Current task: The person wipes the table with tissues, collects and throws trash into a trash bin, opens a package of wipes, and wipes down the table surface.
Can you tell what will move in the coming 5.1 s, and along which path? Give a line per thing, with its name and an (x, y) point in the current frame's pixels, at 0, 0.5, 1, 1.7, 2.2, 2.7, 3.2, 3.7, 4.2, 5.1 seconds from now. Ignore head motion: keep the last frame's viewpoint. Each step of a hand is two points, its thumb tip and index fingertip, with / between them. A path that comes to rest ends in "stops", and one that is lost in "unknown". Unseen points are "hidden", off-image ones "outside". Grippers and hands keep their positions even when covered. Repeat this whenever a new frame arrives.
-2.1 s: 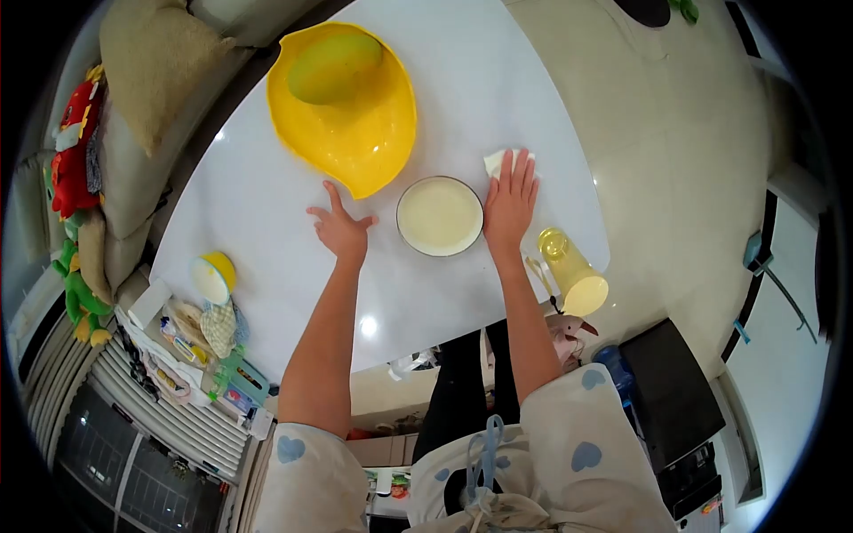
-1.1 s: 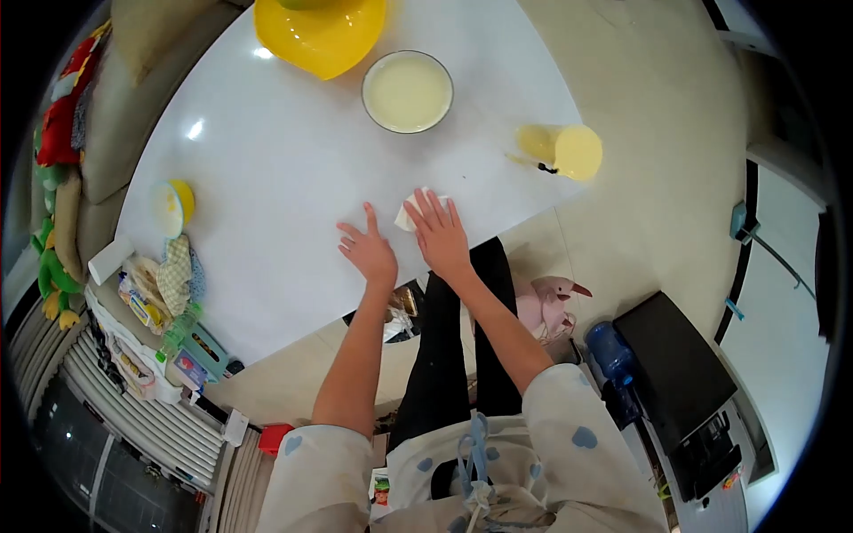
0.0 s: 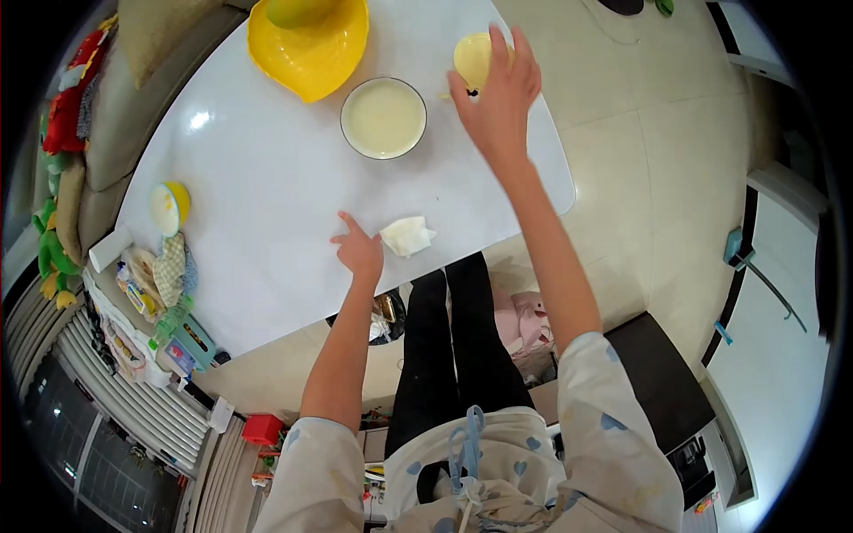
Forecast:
small folded white tissue: (407, 236) (399, 233) (550, 139) (471, 194) (353, 327) (362, 209) (355, 321) hidden hidden hidden
left hand: (376, 237)/(336, 211) (372, 241)/(335, 212) (373, 241)/(337, 214) (337, 299)/(327, 285) (363, 353)/(358, 345) (383, 353)/(378, 343) (371, 358)/(367, 348) (384, 378)/(392, 374) (381, 425)/(381, 415) (280, 433)/(280, 429)
right hand: (466, 75)/(494, 37) (412, 250)/(402, 236) (543, 153)/(551, 142) (462, 207)/(464, 192) (353, 337)/(342, 334) (357, 230)/(348, 220) (347, 338)/(345, 325) (366, 337)/(374, 327) (341, 357)/(348, 350) (291, 407)/(294, 400)

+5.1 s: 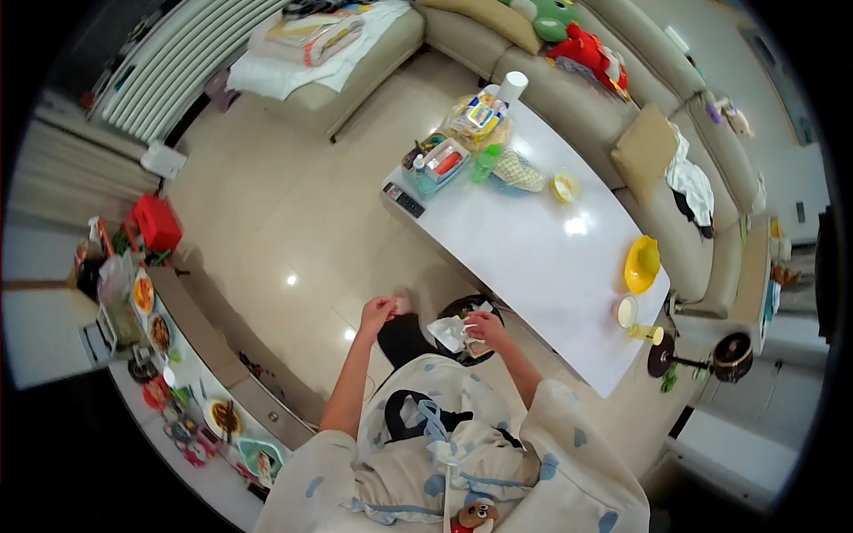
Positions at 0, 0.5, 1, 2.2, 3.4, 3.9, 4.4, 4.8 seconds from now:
yellow and blue wet wipes pack: (481, 113) (481, 113) (475, 127) (497, 108) (502, 105) (519, 126) (527, 148) (529, 158)
left hand: (392, 301)/(394, 300) (411, 190)/(417, 197) (380, 158)/(382, 167) (469, 78)/(465, 86) (489, 85)/(494, 81) (510, 106)/(512, 101) (521, 125)/(524, 128) (525, 133)/(520, 137)
right hand: (472, 315)/(466, 314) (506, 155)/(506, 156) (480, 140)/(480, 148) (507, 107)/(500, 106) (517, 94)/(508, 90) (541, 113)/(531, 106) (546, 137)/(537, 128) (551, 147)/(542, 136)

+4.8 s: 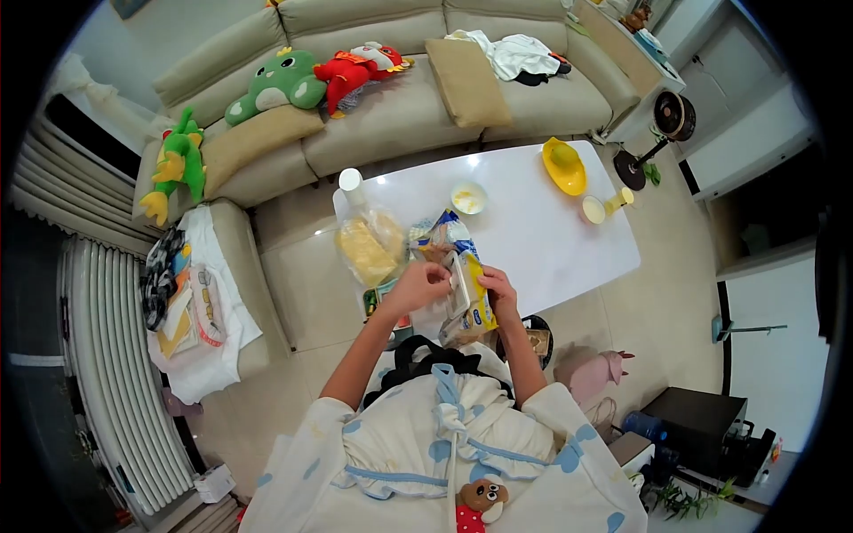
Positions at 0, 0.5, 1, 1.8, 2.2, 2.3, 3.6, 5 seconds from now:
yellow and blue wet wipes pack: (462, 278) (465, 283) (500, 301) (502, 296) (461, 285) (435, 277) (373, 252) (373, 252)
large white wet wipe: (452, 281) (451, 271) (453, 261) (459, 264) hidden hidden (443, 272) (459, 324)
left hand: (450, 284)/(447, 285) (446, 273)/(445, 276) (448, 253)/(444, 253) (499, 293)/(495, 291) (465, 282)/(446, 272) (444, 275)/(421, 268) (451, 346)/(452, 344) (450, 328)/(450, 324)
right hand: (482, 280)/(463, 272) (491, 277)/(477, 275) (523, 292)/(518, 298) (539, 304)/(525, 293) (482, 287)/(474, 292) (455, 274)/(447, 277) (448, 268)/(454, 256) (459, 310)/(462, 308)

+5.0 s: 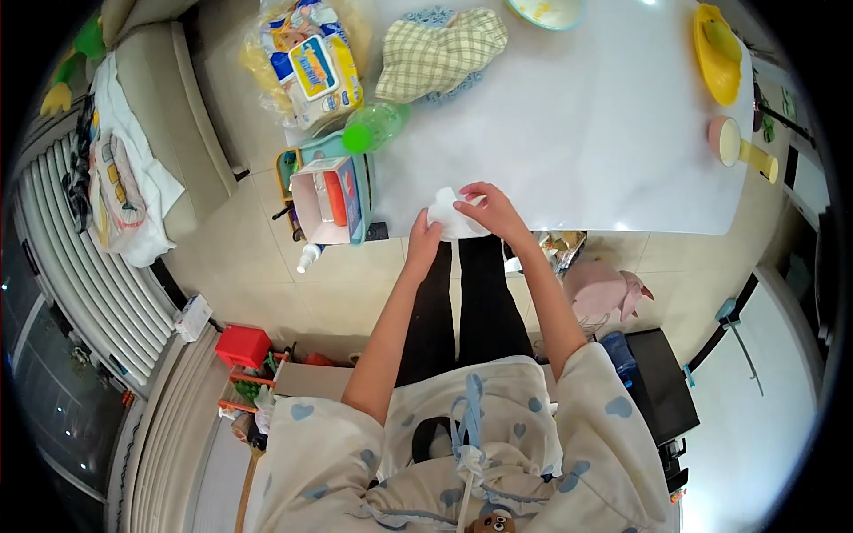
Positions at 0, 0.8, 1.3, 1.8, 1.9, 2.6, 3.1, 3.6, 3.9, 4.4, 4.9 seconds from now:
left hand: (437, 220)/(440, 210) (426, 219)/(430, 216) (445, 229)/(443, 219) (431, 228)/(424, 217) (424, 231)/(417, 224) (406, 206)/(411, 202) (405, 201)/(407, 201) (408, 204)/(415, 203) (410, 201)/(420, 200) (424, 197)/(434, 198) (408, 197)/(417, 199)
right hand: (460, 200)/(467, 195) (453, 225)/(462, 200) (453, 232)/(452, 213) (464, 223)/(455, 210) (474, 217)/(466, 206) (477, 205)/(467, 194) (477, 202)/(474, 200) (475, 194)/(474, 190) (473, 191)/(471, 186) (473, 194)/(466, 196) (495, 186)/(486, 186)

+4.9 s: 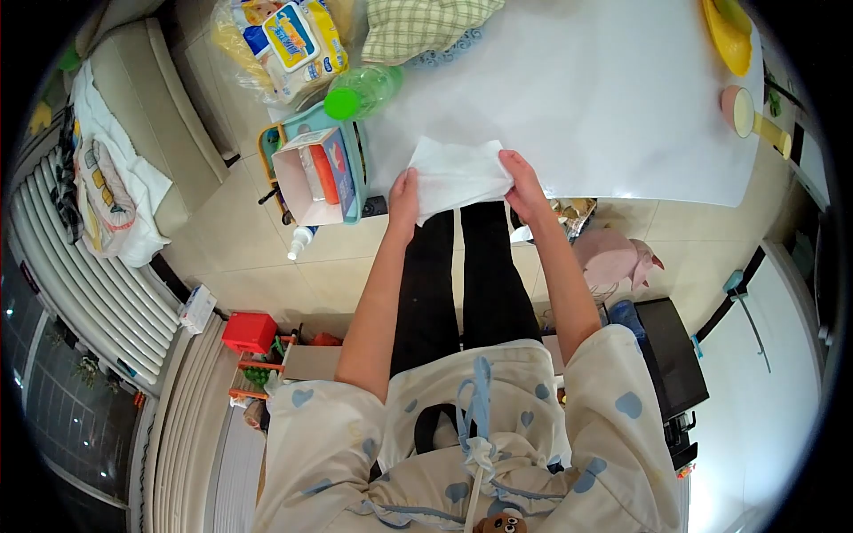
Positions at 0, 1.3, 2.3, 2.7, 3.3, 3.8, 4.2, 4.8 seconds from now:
large white wet wipe: (458, 175) (418, 140) (608, 126) (548, 138) (613, 103) outside outside outside
left hand: (406, 168)/(416, 169) (399, 202)/(401, 188) (435, 193)/(445, 184) (487, 121)/(503, 110) (549, 22)/(567, 5) (542, 35)/(556, 11) (540, 45)/(554, 19) (541, 49)/(556, 24)
right hand: (500, 152)/(490, 153) (398, 154)/(396, 123) (600, 109)/(623, 102) (547, 146)/(542, 113) (606, 114)/(599, 82) outside unknown

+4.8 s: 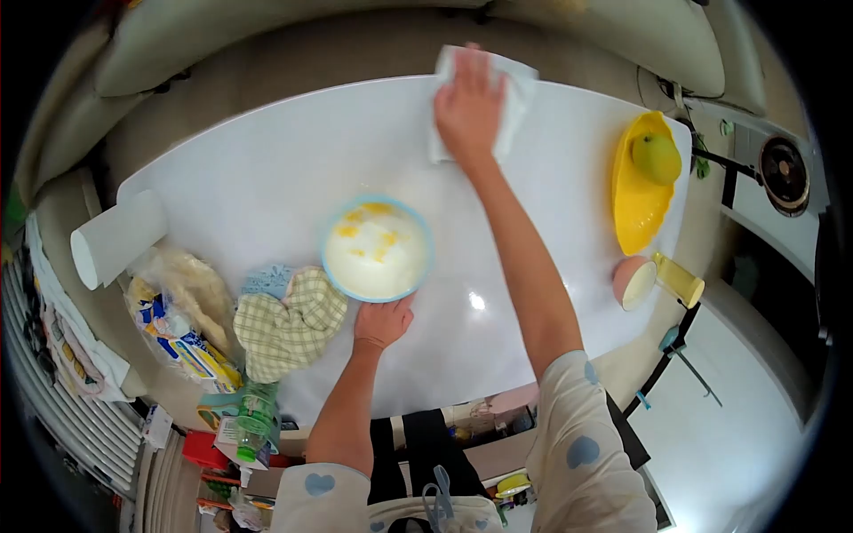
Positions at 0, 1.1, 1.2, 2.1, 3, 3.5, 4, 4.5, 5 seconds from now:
large white wet wipe: (481, 104) (360, 127) (411, 131) (393, 127) (385, 108) (427, 136) (332, 126) (511, 164) (467, 195)
right hand: (446, 87)/(461, 54) (330, 130)/(310, 101) (386, 132)/(366, 101) (365, 135)/(350, 110) (347, 103)/(341, 67) (407, 137)/(388, 105) (305, 132)/(286, 104) (499, 154)/(498, 119) (441, 186)/(443, 150)

